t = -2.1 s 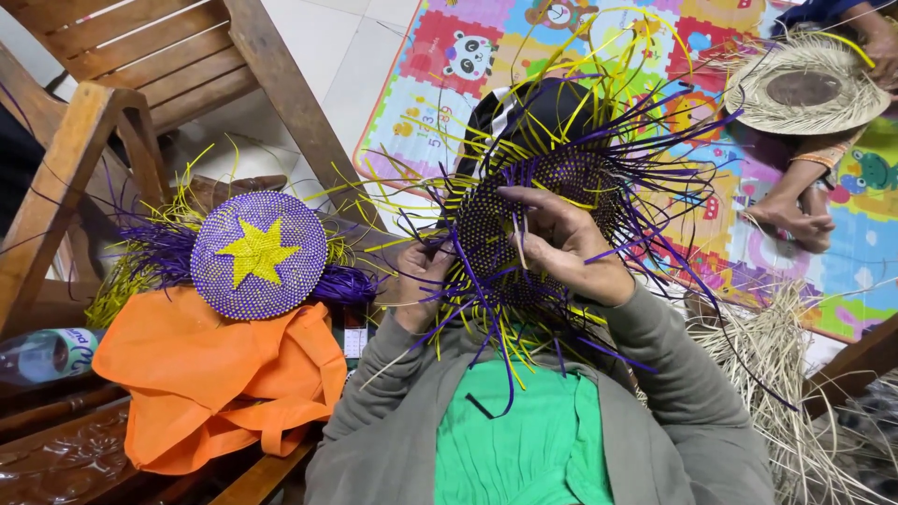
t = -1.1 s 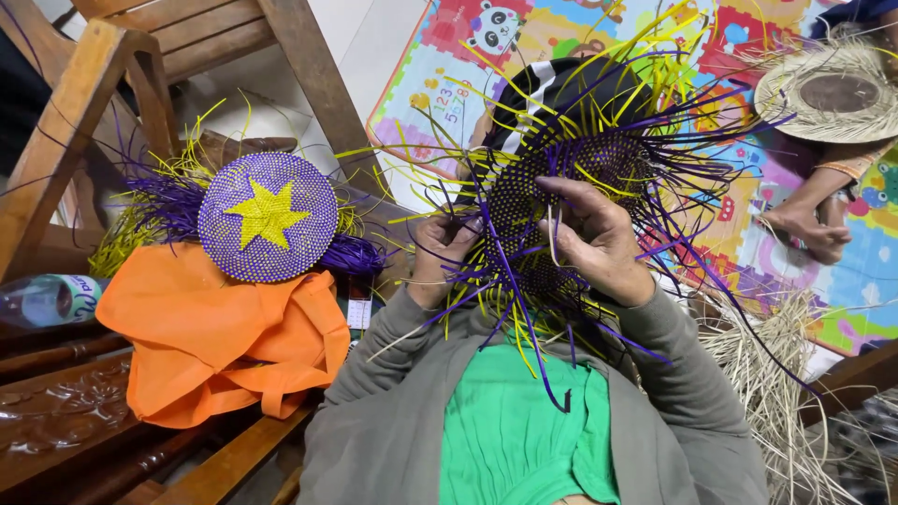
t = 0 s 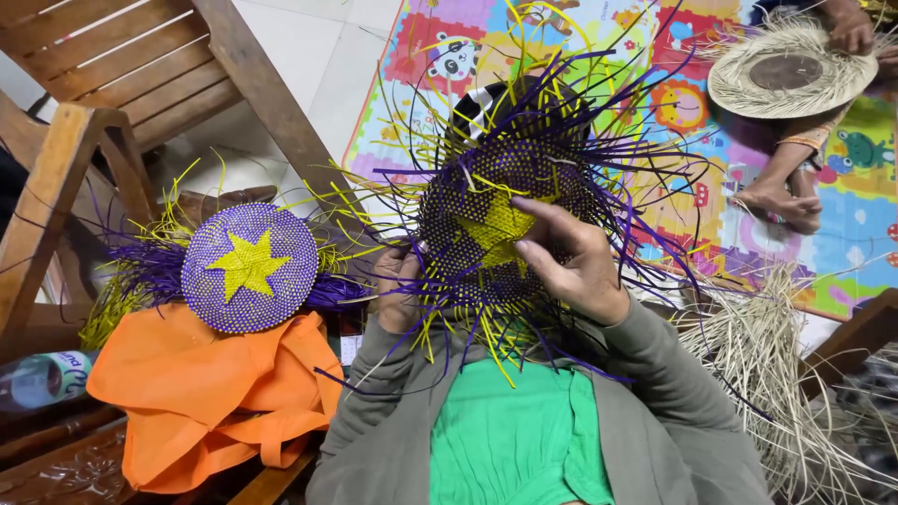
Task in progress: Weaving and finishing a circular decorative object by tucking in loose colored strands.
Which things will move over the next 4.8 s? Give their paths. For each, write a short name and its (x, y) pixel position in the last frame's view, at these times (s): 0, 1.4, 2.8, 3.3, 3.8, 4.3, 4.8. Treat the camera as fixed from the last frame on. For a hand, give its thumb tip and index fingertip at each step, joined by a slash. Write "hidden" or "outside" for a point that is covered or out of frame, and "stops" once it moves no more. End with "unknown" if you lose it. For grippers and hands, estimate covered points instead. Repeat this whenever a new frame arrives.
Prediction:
dark purple woven disc with yellow star and loose strands: (501, 227) (495, 228) (500, 224) (506, 212) (515, 209) stops
left hand: (422, 245)/(424, 246) (418, 251)/(421, 243) (418, 230)/(420, 231) (413, 222)/(420, 222) (425, 204)/(423, 204) (419, 204)/(417, 206) (425, 199)/(422, 204)
right hand: (519, 249)/(511, 208) (528, 266)/(555, 200) (620, 227)/(651, 180) (621, 229)/(643, 186) (624, 234)/(638, 201) (653, 234)/(657, 207) (660, 242)/(666, 213)

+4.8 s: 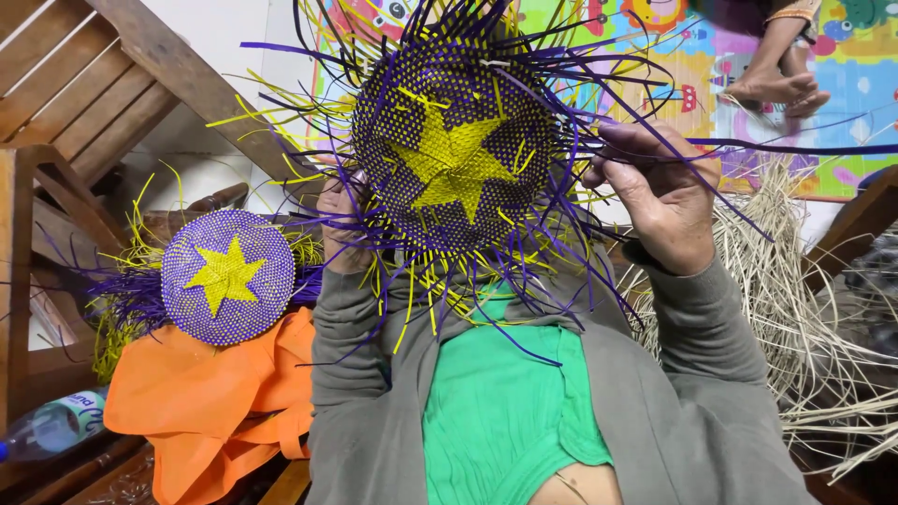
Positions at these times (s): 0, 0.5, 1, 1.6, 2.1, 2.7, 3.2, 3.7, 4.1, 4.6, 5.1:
dark purple woven disc with yellow star and loose strands: (452, 157) (453, 157) (466, 151) stops
left hand: (361, 171)/(359, 178) (363, 163)/(360, 165) (387, 163)/(382, 162) (387, 160)/(385, 160) (388, 163)/(387, 161) (390, 165)/(392, 161) (388, 166)/(392, 161) (387, 164)/(392, 158) (386, 165)/(391, 163) stops
right hand: (603, 162)/(603, 129) (546, 188)/(543, 154) (503, 193)/(485, 177) (494, 192)/(469, 172) (494, 191)/(472, 169) (496, 187)/(473, 168) (489, 191)/(463, 176) (478, 195)/(453, 182) (473, 200)/(446, 186) (462, 206)/(435, 193) (452, 207)/(424, 199)

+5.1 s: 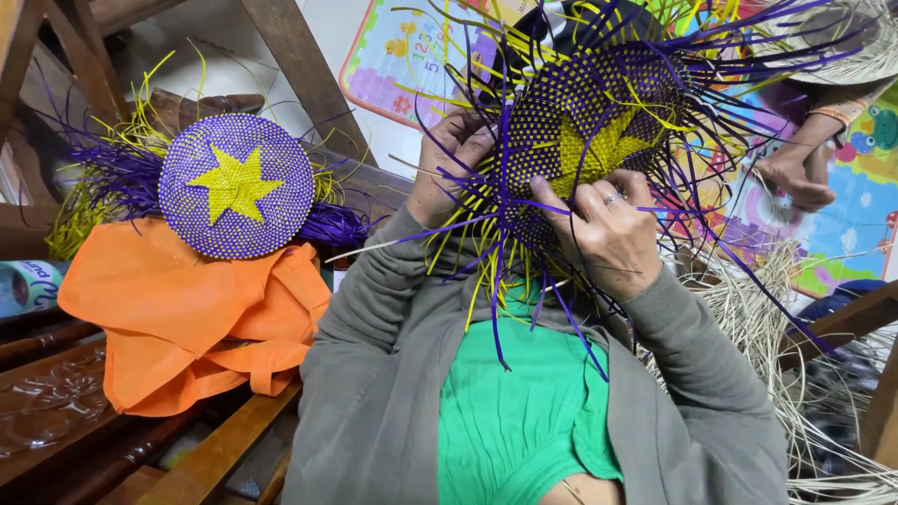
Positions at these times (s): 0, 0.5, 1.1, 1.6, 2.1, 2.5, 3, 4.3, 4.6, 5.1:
dark purple woven disc with yellow star and loose strands: (589, 147) (588, 145) (588, 149) (593, 142) (588, 158) (550, 166) (520, 162) (526, 163) (523, 166) (516, 168)
left hand: (496, 133)/(492, 137) (496, 132)/(495, 135) (500, 138)/(495, 149) (498, 137)/(489, 148) (484, 145)/(481, 145) (445, 149)/(441, 151) (397, 173)/(400, 165) (415, 170)/(418, 160) (418, 168)/(422, 158) (406, 184)/(411, 177)
right hand: (557, 199)/(533, 181) (553, 196)/(528, 180) (542, 204)/(515, 189) (537, 216)/(516, 205) (513, 247)/(496, 236) (510, 251)/(485, 241) (529, 254)/(516, 239) (562, 211)/(555, 175) (564, 211)/(563, 171) (569, 208)/(576, 162)

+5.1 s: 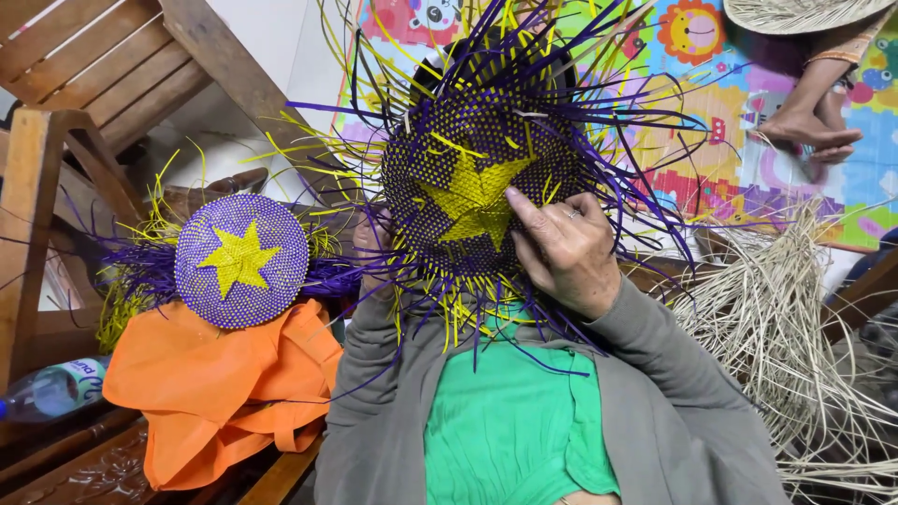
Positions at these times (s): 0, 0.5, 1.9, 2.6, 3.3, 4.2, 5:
right hand: (517, 228)/(506, 187) (523, 227)/(516, 181) (533, 223)/(533, 171) (537, 216)/(542, 162) (531, 210)/(540, 151) (531, 201)/(546, 134) (527, 202)/(547, 128)

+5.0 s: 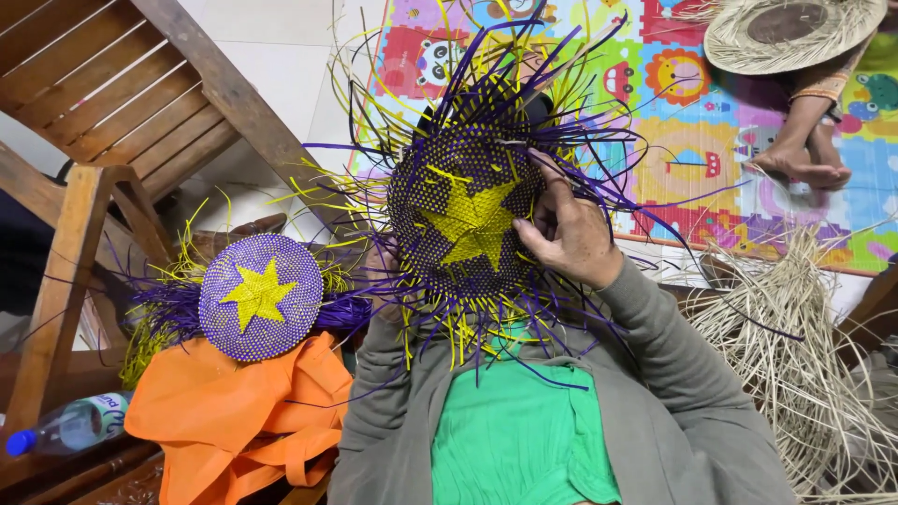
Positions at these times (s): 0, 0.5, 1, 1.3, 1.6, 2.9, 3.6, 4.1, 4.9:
dark purple woven disc with yellow star and loose strands: (469, 217) (475, 215) (482, 207) (497, 201) (505, 199) (496, 183) (492, 173) stops
left hand: (395, 261)/(399, 259) (418, 225)/(423, 223) unknown
right hand: (523, 224)/(538, 155) (526, 223)/(541, 159) (535, 221)/(554, 150) (537, 227)/(565, 160) (519, 246)/(513, 214) (492, 243)/(480, 211) (484, 226)/(474, 195) (502, 227)/(477, 187) (491, 225)/(472, 176)

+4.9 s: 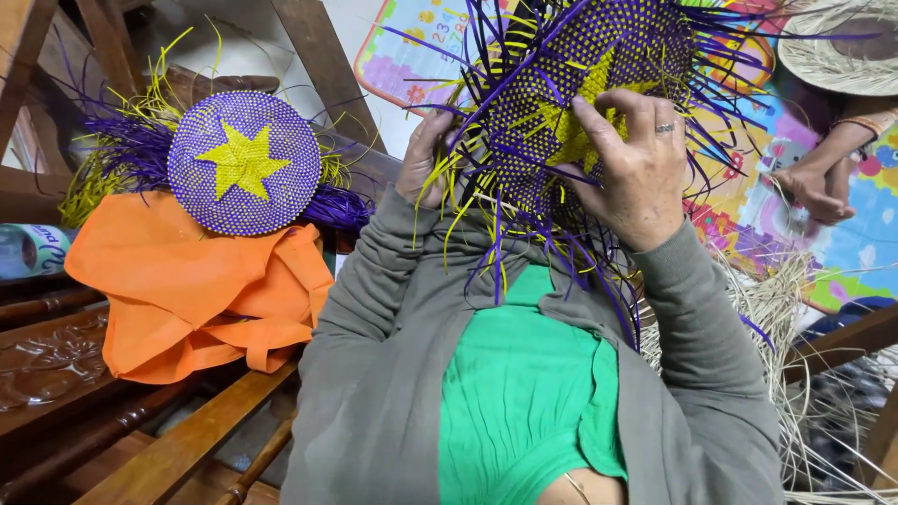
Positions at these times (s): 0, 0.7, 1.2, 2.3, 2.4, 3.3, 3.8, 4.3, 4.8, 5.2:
dark purple woven disc with yellow star and loose strands: (582, 109) (590, 112) (595, 108) (590, 122) (587, 123) (583, 126) (580, 125) (581, 120) (581, 128) (559, 124)
left hand: (446, 118)/(456, 112) (436, 120)/(447, 119) (336, 152)/(333, 137) (491, 152)/(485, 150) (489, 151)/(483, 150) (482, 157)/(482, 147) (483, 151)/(479, 144) (482, 148)/(479, 138) (472, 153)/(471, 136) (459, 143)/(450, 141)
right hand: (567, 164)/(578, 97) (561, 157)/(583, 97) (560, 159)/(579, 93) (580, 165)/(600, 103) (585, 165)/(598, 103) (620, 140)/(602, 110) (617, 142)/(599, 112) (609, 138)/(592, 105) (629, 161)/(609, 122) (619, 250)/(651, 208)

